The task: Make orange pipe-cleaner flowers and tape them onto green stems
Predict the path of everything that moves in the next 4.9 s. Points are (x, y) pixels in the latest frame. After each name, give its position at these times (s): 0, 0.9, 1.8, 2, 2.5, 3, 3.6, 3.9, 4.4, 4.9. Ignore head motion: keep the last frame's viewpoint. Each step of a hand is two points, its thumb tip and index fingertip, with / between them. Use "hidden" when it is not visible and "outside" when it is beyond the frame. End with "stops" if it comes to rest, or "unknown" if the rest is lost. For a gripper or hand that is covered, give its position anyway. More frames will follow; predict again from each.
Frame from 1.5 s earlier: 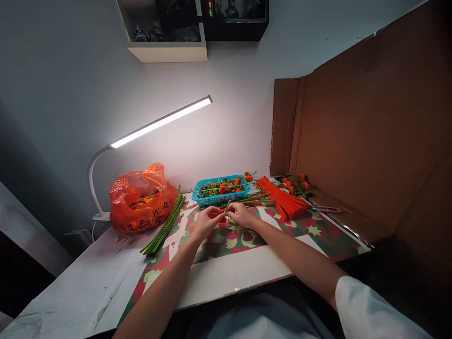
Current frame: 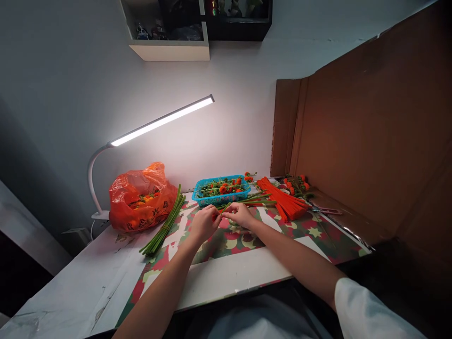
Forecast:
left hand: (220, 215)/(219, 220) (222, 215)/(222, 220) (224, 219)/(224, 224) (224, 216)/(224, 224) (222, 220)/(221, 224) (224, 222)/(225, 226) (225, 216)/(226, 219) (227, 221)/(226, 225) (226, 216)/(224, 218) (227, 221)/(225, 227)

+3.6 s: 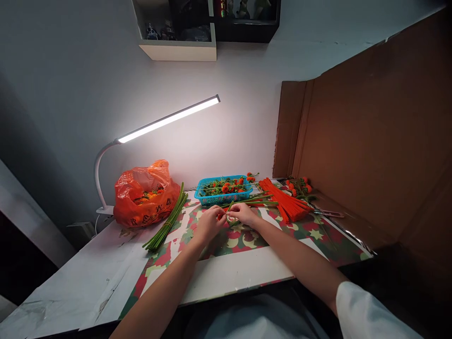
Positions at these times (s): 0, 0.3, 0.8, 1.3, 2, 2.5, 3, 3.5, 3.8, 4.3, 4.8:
orange pipe-cleaner flower with green stem: (225, 215) (226, 218) (225, 215) (225, 220) (224, 214) (221, 225) (222, 216) (221, 223) (223, 216) (222, 218) (222, 228)
left hand: (227, 215)/(227, 218) (229, 220)/(228, 223) (228, 215)/(225, 217) (228, 219)/(227, 226) (228, 215)/(225, 222) (224, 222)/(226, 228) (226, 215)/(221, 224) (226, 221)/(229, 230) (228, 216)/(227, 218) (227, 218)/(224, 224) (228, 224)/(229, 230)

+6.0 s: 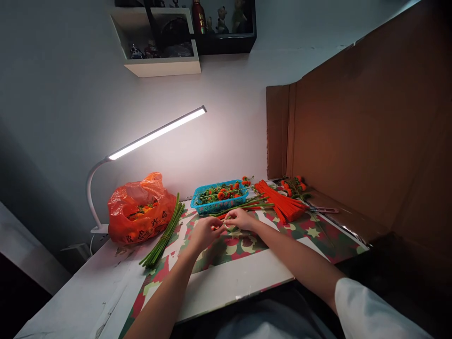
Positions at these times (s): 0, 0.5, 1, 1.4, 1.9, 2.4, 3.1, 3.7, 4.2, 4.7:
orange pipe-cleaner flower with green stem: (222, 225) (218, 232) (219, 230) (220, 226) (218, 237) (218, 230) (219, 239) (213, 237) (214, 238) (211, 241)
left hand: (225, 225)/(224, 228) (225, 227)/(224, 232) (227, 225)/(228, 229) (225, 223)/(222, 229) (228, 229)/(226, 237) (222, 223)/(221, 229) (228, 228)/(227, 234) (224, 228)/(221, 235) (227, 227)/(223, 233) (224, 227)/(225, 237)

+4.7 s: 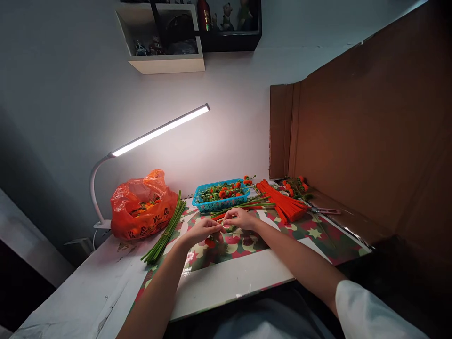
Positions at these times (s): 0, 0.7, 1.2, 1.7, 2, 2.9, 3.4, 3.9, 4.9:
orange pipe-cleaner flower with green stem: (212, 239) (211, 241) (214, 241) (211, 246) (207, 246) (210, 217) (214, 217) (217, 216) (220, 216)
left hand: (225, 226)/(225, 235) (226, 229)/(223, 237) (227, 226)/(224, 235) (228, 227)/(223, 235) (222, 230)/(216, 236) (203, 205)/(206, 209) (205, 208)/(206, 208) (214, 214)/(220, 219) (220, 220)/(218, 229)
right hand: (222, 223)/(224, 225) (223, 226)/(225, 227) (224, 223)/(224, 228) (223, 226)/(224, 230) (223, 227)/(224, 233) (216, 222)/(210, 218) (213, 228)/(214, 211) (219, 221)/(214, 212) (220, 221)/(219, 216)

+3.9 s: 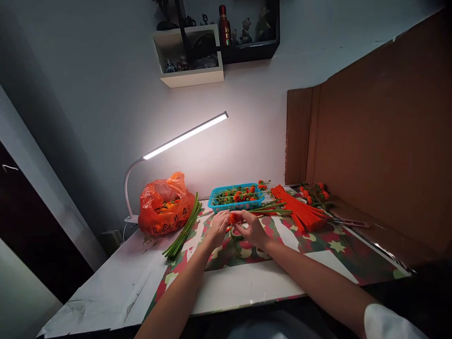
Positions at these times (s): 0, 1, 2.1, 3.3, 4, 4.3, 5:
left hand: (229, 216)/(235, 221) (235, 222)/(233, 231) (229, 217)/(224, 226) (231, 219)/(229, 225) (234, 224)/(235, 230) (231, 217)/(233, 220) (233, 220)/(234, 219)
right hand: (234, 223)/(230, 214) (235, 223)/(234, 218) (240, 213)/(234, 205) (233, 229)/(234, 208) (232, 227)/(230, 226) (232, 222)/(236, 214) (235, 220)/(237, 221)

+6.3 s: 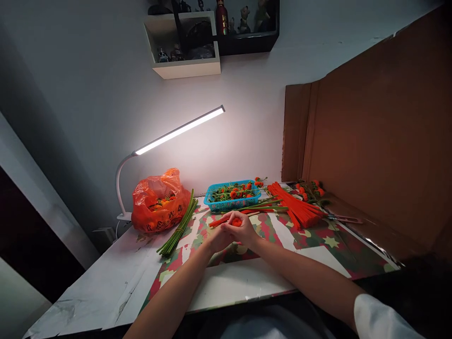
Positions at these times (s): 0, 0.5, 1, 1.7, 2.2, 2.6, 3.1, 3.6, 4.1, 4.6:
orange pipe-cleaner flower with green stem: (237, 222) (236, 223) (235, 221) (231, 212) (234, 215) (230, 210) (228, 216) (230, 223) stops
left hand: (236, 223)/(239, 223) (235, 222)/(236, 228) (234, 220)/(236, 225) (227, 214)/(226, 222) (231, 218)/(230, 224) (229, 213)/(232, 218) (226, 213)/(232, 216) (228, 218)/(234, 221) (231, 223)/(232, 221) (230, 224)/(233, 224)
right hand: (221, 225)/(230, 226) (221, 229)/(230, 229) (221, 228)/(226, 221) (232, 213)/(228, 211) (230, 220)/(227, 216) (231, 213)/(229, 203) (229, 220)/(227, 214) (231, 220)/(229, 218) (233, 221)/(233, 220) (236, 223)/(231, 222)

